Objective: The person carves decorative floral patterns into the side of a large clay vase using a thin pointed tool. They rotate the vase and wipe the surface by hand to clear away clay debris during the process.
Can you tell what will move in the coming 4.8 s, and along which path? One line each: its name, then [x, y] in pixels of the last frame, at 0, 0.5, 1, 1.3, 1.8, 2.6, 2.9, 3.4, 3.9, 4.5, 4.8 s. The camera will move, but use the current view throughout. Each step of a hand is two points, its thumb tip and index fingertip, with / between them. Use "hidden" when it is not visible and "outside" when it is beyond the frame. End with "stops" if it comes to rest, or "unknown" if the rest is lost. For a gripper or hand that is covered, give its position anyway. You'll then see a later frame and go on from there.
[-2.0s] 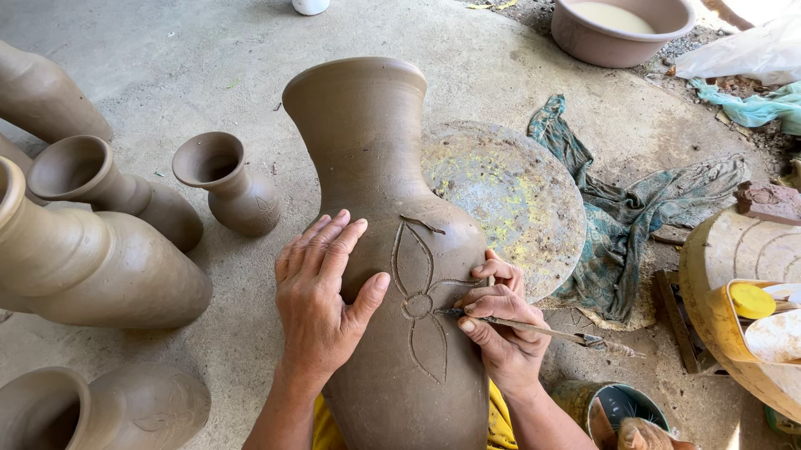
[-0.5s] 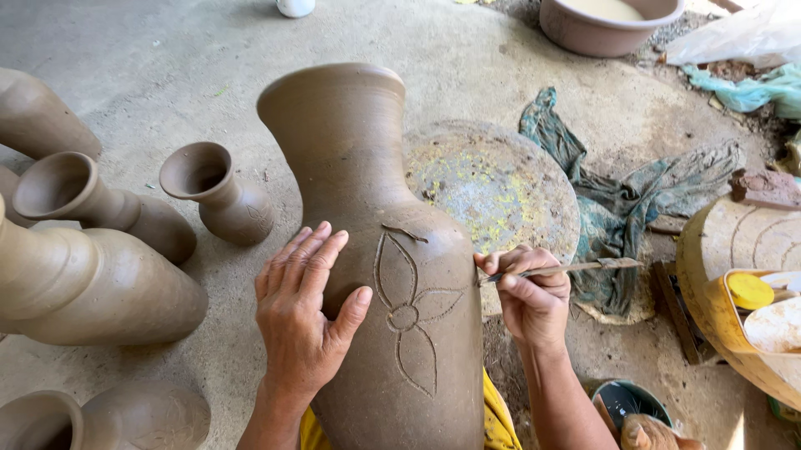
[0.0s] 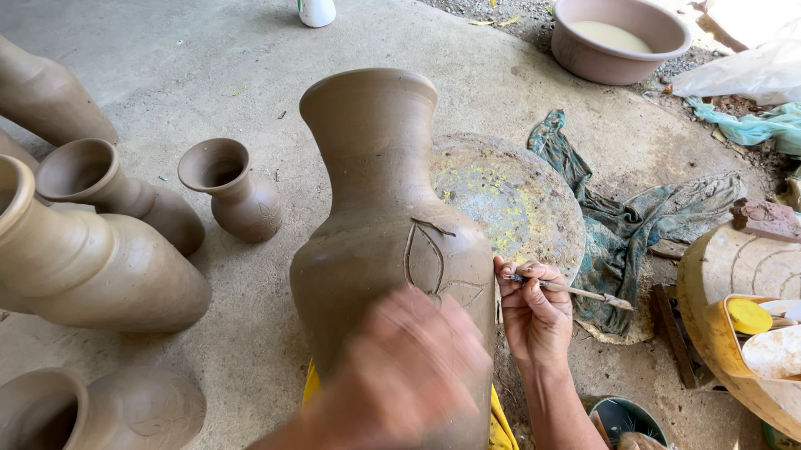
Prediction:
thin pointed carving tool: [569, 290] [580, 306] [595, 330] [533, 209] [380, 212] [357, 233] [364, 214] [357, 246] [343, 258] [300, 288] [291, 301]
left hand: [462, 389]/[479, 364] [345, 254]/[340, 216] [473, 290]/[480, 250] [311, 236]/[321, 216] [310, 261]/[314, 232] stops
right hand: [533, 282]/[535, 275] [487, 281]/[474, 263] [532, 326]/[500, 323] [483, 269]/[476, 254] [394, 280]/[376, 265] [387, 285]/[376, 275] [389, 282]/[378, 270] [390, 281]/[373, 276] [384, 289]/[360, 283] [365, 301]/[341, 296] [362, 307]/[336, 301]

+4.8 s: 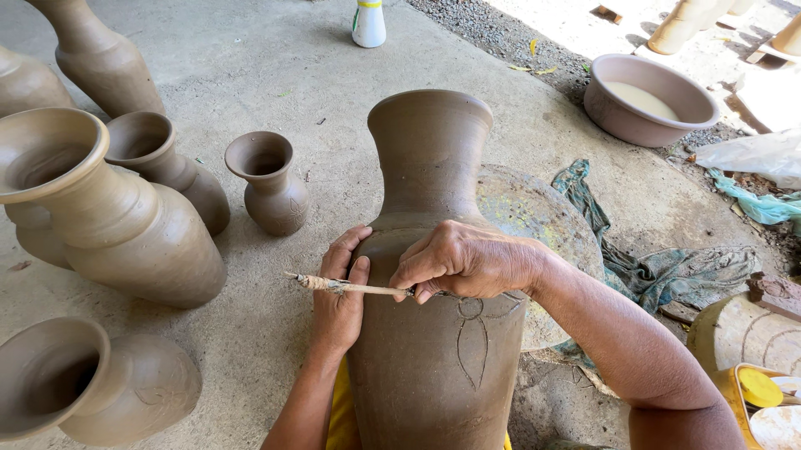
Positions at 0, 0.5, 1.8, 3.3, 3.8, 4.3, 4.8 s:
thin pointed carving tool: [350, 286] [341, 296] [300, 323] [562, 213] [514, 325] [496, 323] [508, 321]
left hand: [364, 256]/[366, 232] [365, 256]/[367, 232] [366, 257]/[369, 231] [436, 331]/[430, 270] [393, 261]/[387, 227] stops
right hand: [416, 304]/[392, 294] [409, 310]/[384, 299] [375, 322]/[355, 314] [491, 241]/[491, 233] [437, 325]/[442, 311] [427, 322]/[433, 316] [438, 324]/[445, 315]

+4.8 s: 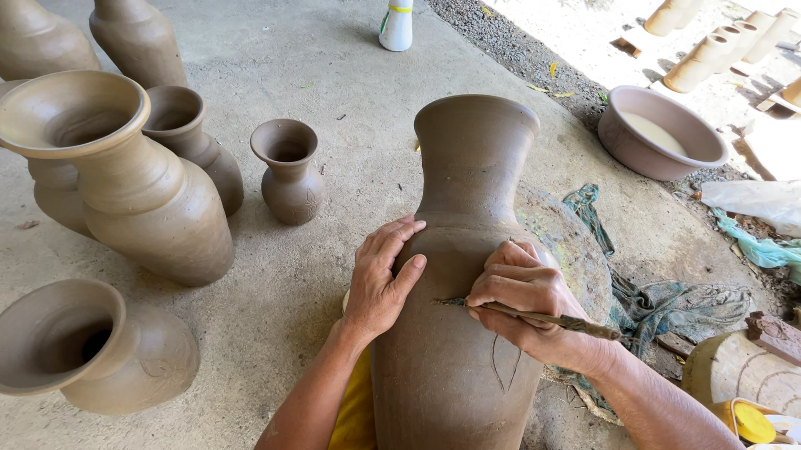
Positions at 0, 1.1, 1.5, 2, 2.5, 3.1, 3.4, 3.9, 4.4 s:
thin pointed carving tool: [538, 318] [583, 313] [601, 320] [608, 297] [614, 297] [525, 257] [514, 266] [437, 311] [401, 326]
left hand: [424, 257]/[419, 223] [419, 256]/[417, 224] [419, 255]/[417, 224] [419, 253]/[419, 212] [400, 235]/[393, 230] [383, 248]/[390, 224] stops
right hand: [467, 316]/[476, 307] [512, 306]/[518, 303] [519, 304]/[531, 307] [526, 290]/[524, 284] [575, 287]/[563, 279] [506, 310]/[495, 295] [499, 315]/[488, 298] [477, 327]/[461, 318] [463, 337]/[448, 327]

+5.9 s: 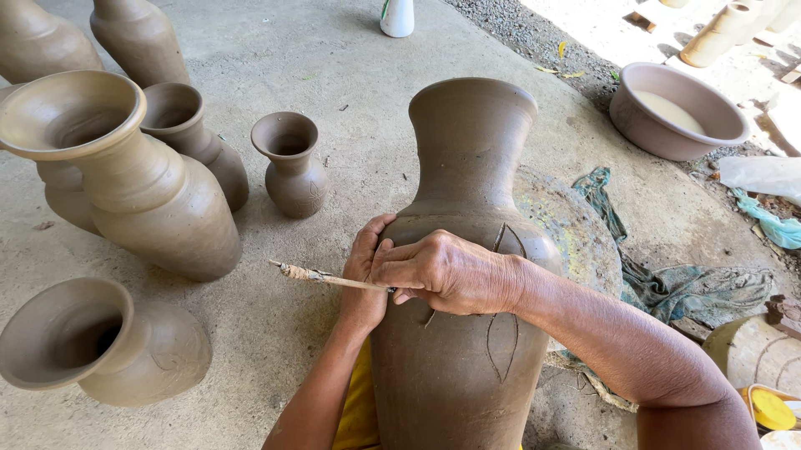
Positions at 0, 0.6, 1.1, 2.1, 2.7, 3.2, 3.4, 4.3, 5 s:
large clay vase with carved flower: [463, 273] [449, 272] [447, 275] [440, 280] [439, 277] [433, 281] [439, 284] [442, 281] [452, 284]
thin pointed carving tool: [333, 280] [607, 195] [634, 315] [570, 352] [558, 401] [550, 349] [553, 356] [561, 377] [602, 364]
left hand: [387, 241]/[391, 219] [476, 429]/[499, 362] outside/[522, 429] [350, 234]/[369, 216] [340, 229]/[360, 212] [326, 261]/[351, 234] [340, 249]/[358, 228] [442, 285]/[443, 227] [381, 239]/[387, 218]
right hand: [402, 304]/[376, 289] [568, 189]/[566, 180] [624, 298]/[593, 263] [568, 310]/[552, 282] [548, 359]/[530, 338] [537, 306]/[522, 283] [535, 300]/[520, 282] [550, 328]/[532, 308] [509, 319]/[518, 315]

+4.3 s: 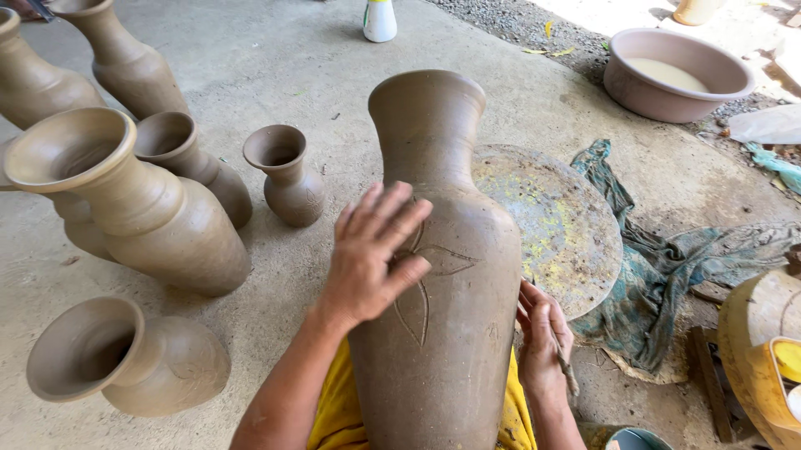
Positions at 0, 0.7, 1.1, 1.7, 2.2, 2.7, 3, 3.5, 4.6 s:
thin pointed carving tool: [559, 350] [577, 327] [557, 319] [574, 324] [559, 230] [460, 174] [456, 177] [424, 187] [358, 244]
left hand: [422, 266]/[419, 211] [364, 229]/[371, 209] [362, 230]/[369, 210] [363, 231]/[370, 211] stops
right hand: [544, 302]/[526, 285] [486, 292]/[492, 287] [470, 293]/[477, 286] [497, 292]/[494, 291] [476, 259]/[474, 255] [428, 238]/[436, 227] [428, 237]/[440, 233] [406, 232]/[402, 229] [406, 264]/[380, 266]

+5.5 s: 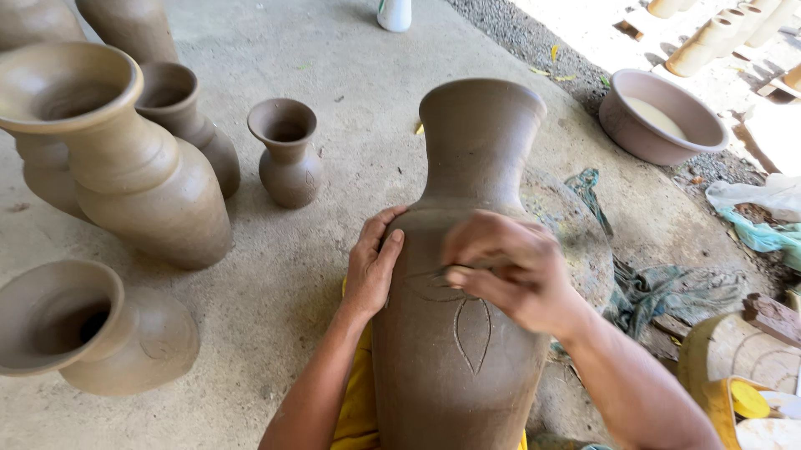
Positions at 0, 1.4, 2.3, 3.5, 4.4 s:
thin pointed carving tool: [482, 266] [596, 427] [587, 419] [558, 411] [585, 412]
left hand: [398, 234]/[402, 211] [396, 232]/[399, 211] [419, 249]/[422, 238] [386, 217]/[393, 199] [386, 214]/[393, 198]
right hand: [452, 269]/[457, 264] [512, 350]/[521, 366] [537, 353]/[539, 338] [519, 351]/[530, 353] [528, 343]/[539, 347]

